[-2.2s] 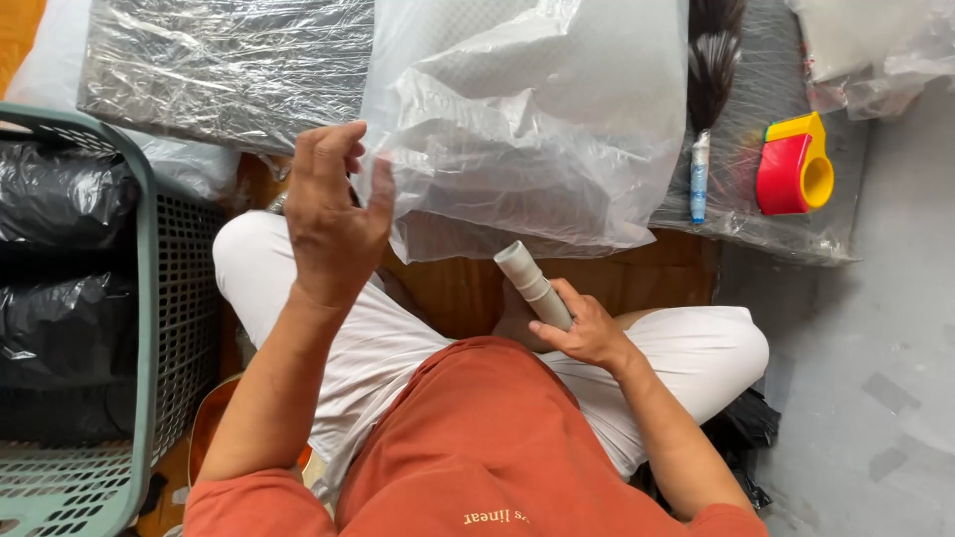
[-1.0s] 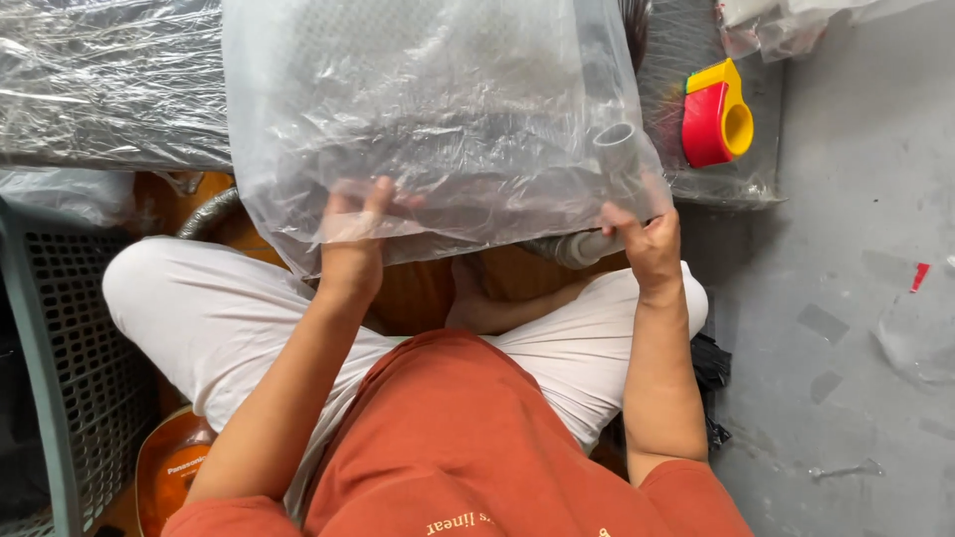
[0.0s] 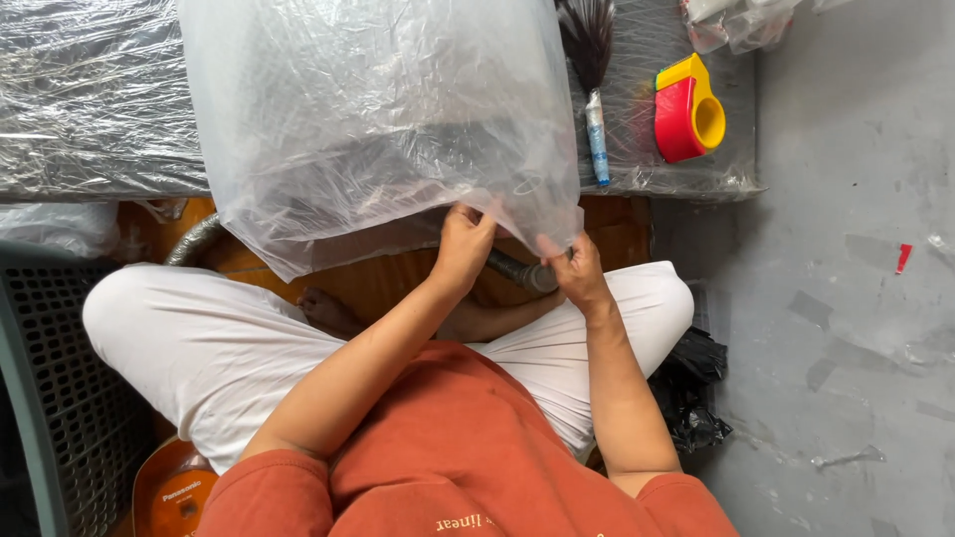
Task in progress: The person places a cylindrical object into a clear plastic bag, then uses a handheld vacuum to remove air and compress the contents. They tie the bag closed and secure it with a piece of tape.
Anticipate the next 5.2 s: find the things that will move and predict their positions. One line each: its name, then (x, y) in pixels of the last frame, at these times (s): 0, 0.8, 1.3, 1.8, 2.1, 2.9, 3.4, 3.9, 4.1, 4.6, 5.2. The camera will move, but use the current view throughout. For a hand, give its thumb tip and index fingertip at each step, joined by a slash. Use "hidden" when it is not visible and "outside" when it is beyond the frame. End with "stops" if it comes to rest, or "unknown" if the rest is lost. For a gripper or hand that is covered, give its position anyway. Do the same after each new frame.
clear plastic bag with white pillow: (385, 119) (380, 122) (382, 122) (384, 124) (381, 123) (383, 124) (379, 121) (378, 111) (385, 104) (384, 49) (402, 33)
grey vacuum hose with nozzle: (549, 227) (538, 224) (530, 215) (527, 211) (533, 210) (539, 214) (531, 213) (532, 210) stops
left hand: (505, 198)/(507, 209) (498, 190)/(501, 201) (501, 194)/(491, 193) (498, 195)/(490, 192) (499, 187)/(493, 192) (527, 175)/(510, 188) (517, 190)/(508, 193) (516, 188)/(503, 195) (517, 179)/(509, 184) (519, 159)/(507, 182) (520, 180)/(506, 186)
right hand: (537, 239)/(544, 258) (522, 221)/(529, 197) (515, 223)/(538, 184) (516, 214)/(526, 166) (529, 219)/(544, 179) (534, 219)/(549, 174) (524, 222)/(536, 175) (502, 216)/(530, 182) (520, 214)/(540, 184) (514, 197)/(537, 172) (515, 183)/(548, 166)

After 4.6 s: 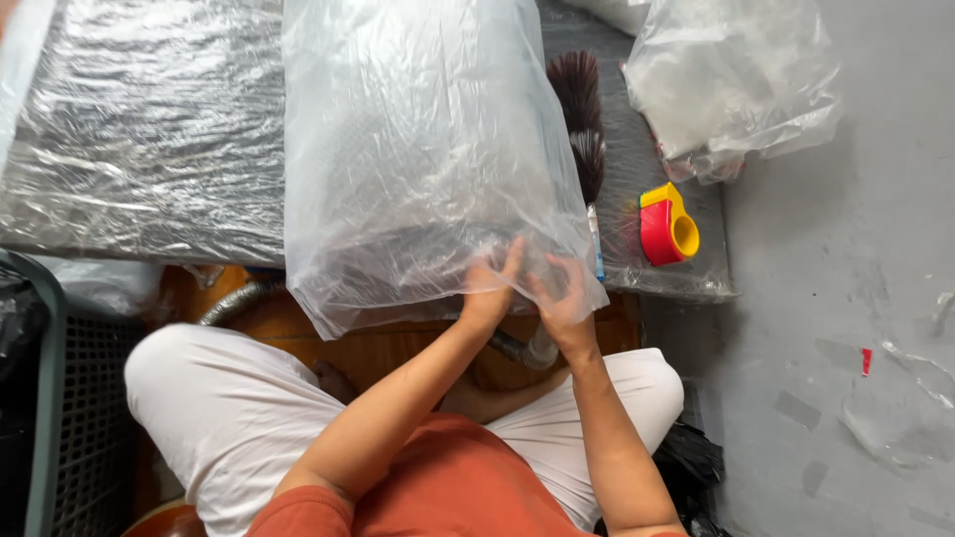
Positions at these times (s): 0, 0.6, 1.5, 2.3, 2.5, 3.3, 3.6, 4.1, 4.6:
clear plastic bag with white pillow: (430, 157) (443, 147) (436, 161) (414, 180) (412, 174) (414, 187) stops
grey vacuum hose with nozzle: (546, 283) (547, 288) (536, 300) (509, 301) (505, 293) (524, 292) (519, 302) stops
left hand: (532, 245)/(519, 264) (533, 262)/(518, 267) (525, 256)/(532, 264) (526, 294)/(521, 258) (519, 284)/(523, 253) (528, 300)/(533, 263) (526, 269)/(523, 289) (472, 246)/(484, 269) (434, 239)/(433, 246)
right hand: (526, 276)/(547, 257) (528, 265)/(556, 252) (539, 272)/(544, 265) (512, 332)/(498, 313) (509, 348)/(494, 331) (519, 270)/(515, 272) (515, 271)/(509, 278) (497, 291)/(499, 279) (488, 291)/(490, 287)

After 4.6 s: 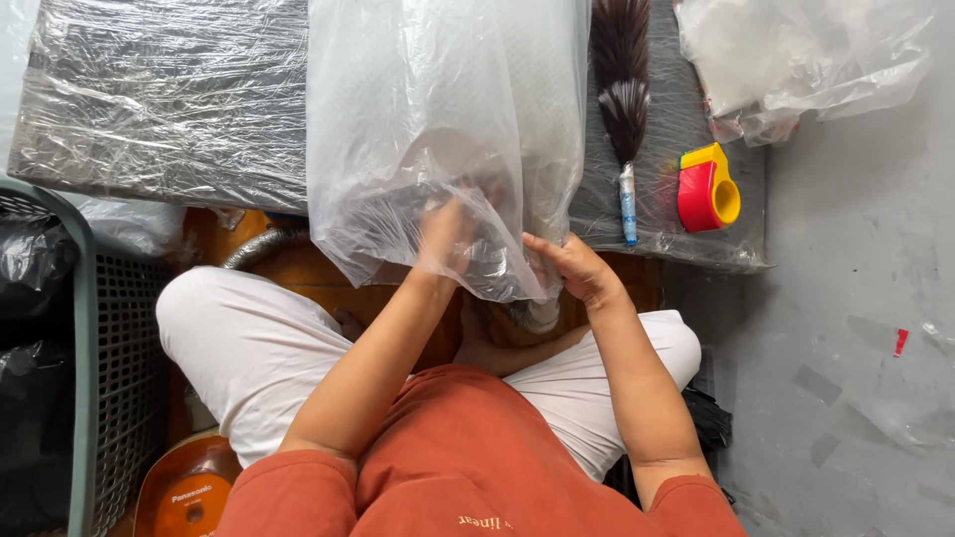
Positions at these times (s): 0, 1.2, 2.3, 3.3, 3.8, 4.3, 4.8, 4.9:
grey vacuum hose with nozzle: (546, 254) (541, 260) (538, 255) (535, 257) (531, 258) (519, 261) (501, 272) (496, 274)
left hand: (469, 183)/(465, 192) (370, 173)/(353, 155) (514, 189)/(498, 195) (282, 265)/(317, 285) (214, 258)/(273, 250) (364, 238)/(352, 231) (343, 217)/(352, 230) (404, 237)/(364, 232)
right hand: (523, 240)/(523, 237) (520, 265)/(520, 247) (517, 262)/(516, 243) (511, 256)/(515, 243) (506, 262)/(512, 236) (493, 257)/(502, 229) (464, 262)/(479, 229) (464, 262)/(479, 229)

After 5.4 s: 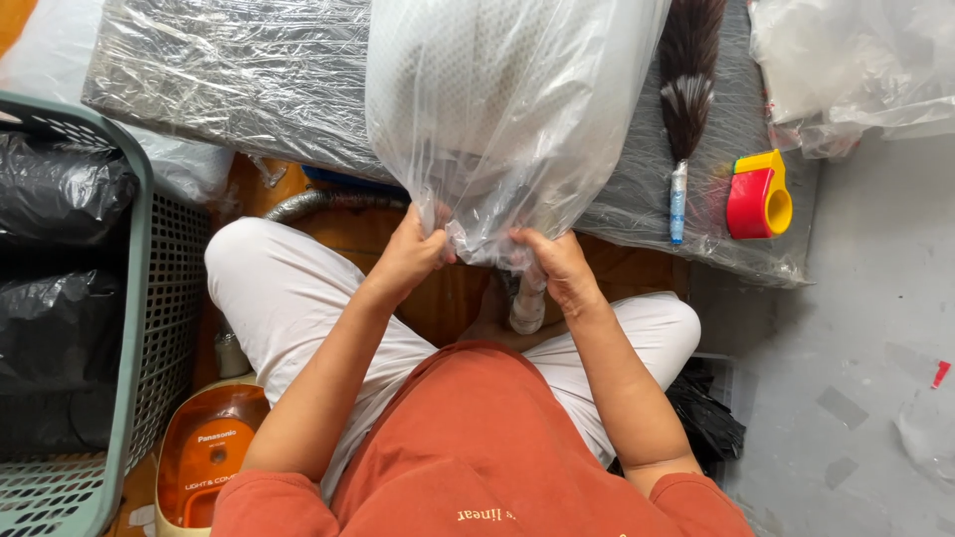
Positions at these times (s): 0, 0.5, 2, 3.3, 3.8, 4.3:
clear plastic bag with white pillow: (510, 107) (509, 96) (514, 81) (526, 30) (510, 48) (486, 133)
grey vacuum hose with nozzle: (531, 268) (519, 271) (507, 275) (496, 272) (515, 277) (506, 286)
left hand: (442, 236)/(448, 218) (463, 249)/(451, 207) (486, 253)/(467, 231) (475, 199)/(465, 205) (492, 206)/(479, 215) (250, 355)/(250, 339)
right hand: (512, 240)/(526, 219) (482, 238)/(501, 207) (477, 229)/(491, 200) (498, 225)/(502, 213) (510, 220)/(497, 216) (507, 229)/(494, 230)

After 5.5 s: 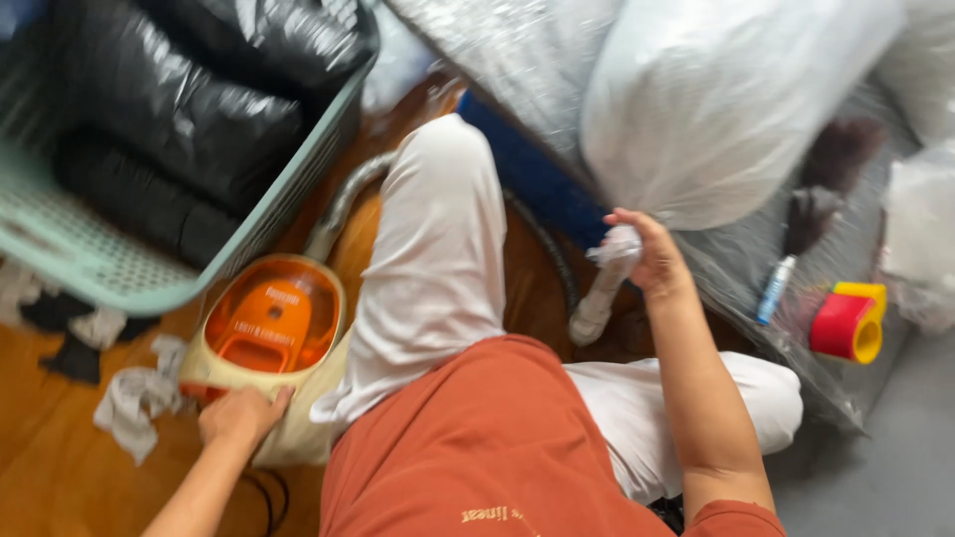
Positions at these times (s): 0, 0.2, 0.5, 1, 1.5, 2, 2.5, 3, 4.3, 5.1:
clear plastic bag with white pillow: (724, 90) (744, 79) (789, 84) (781, 103) (746, 120) (749, 115) (745, 112) (729, 109) (714, 113) (711, 111)
grey vacuum hose with nozzle: (609, 280) (619, 284) (644, 306) (635, 312) (635, 303) (635, 303) (635, 304) (616, 308) stops
left hand: (287, 391)/(256, 418) (285, 317)/(260, 334) (535, 139)/(531, 125) (759, 105)/(728, 42) (733, 111)/(715, 41) (736, 118)/(716, 51) (733, 119)/(711, 54) (667, 25)/(628, 32) outside outside
right hand: (626, 212)/(616, 220) (628, 219)/(627, 233) (642, 245)/(643, 259) (620, 258)/(626, 272) (618, 264)/(616, 268) (615, 262)/(619, 279) (615, 262)/(618, 278) (607, 268)/(604, 268) (604, 262)/(600, 258) (601, 262)/(596, 258)

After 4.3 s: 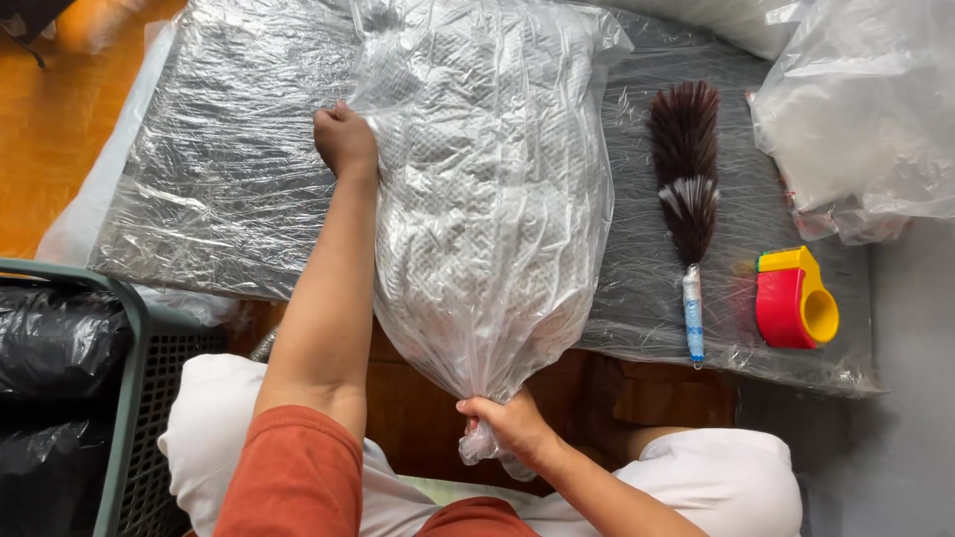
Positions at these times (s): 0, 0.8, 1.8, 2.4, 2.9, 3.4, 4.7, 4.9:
left hand: (336, 105)/(347, 119) (339, 63)/(329, 75) (533, 241)/(485, 162) (529, 239)/(484, 166) (530, 240)/(485, 168) stops

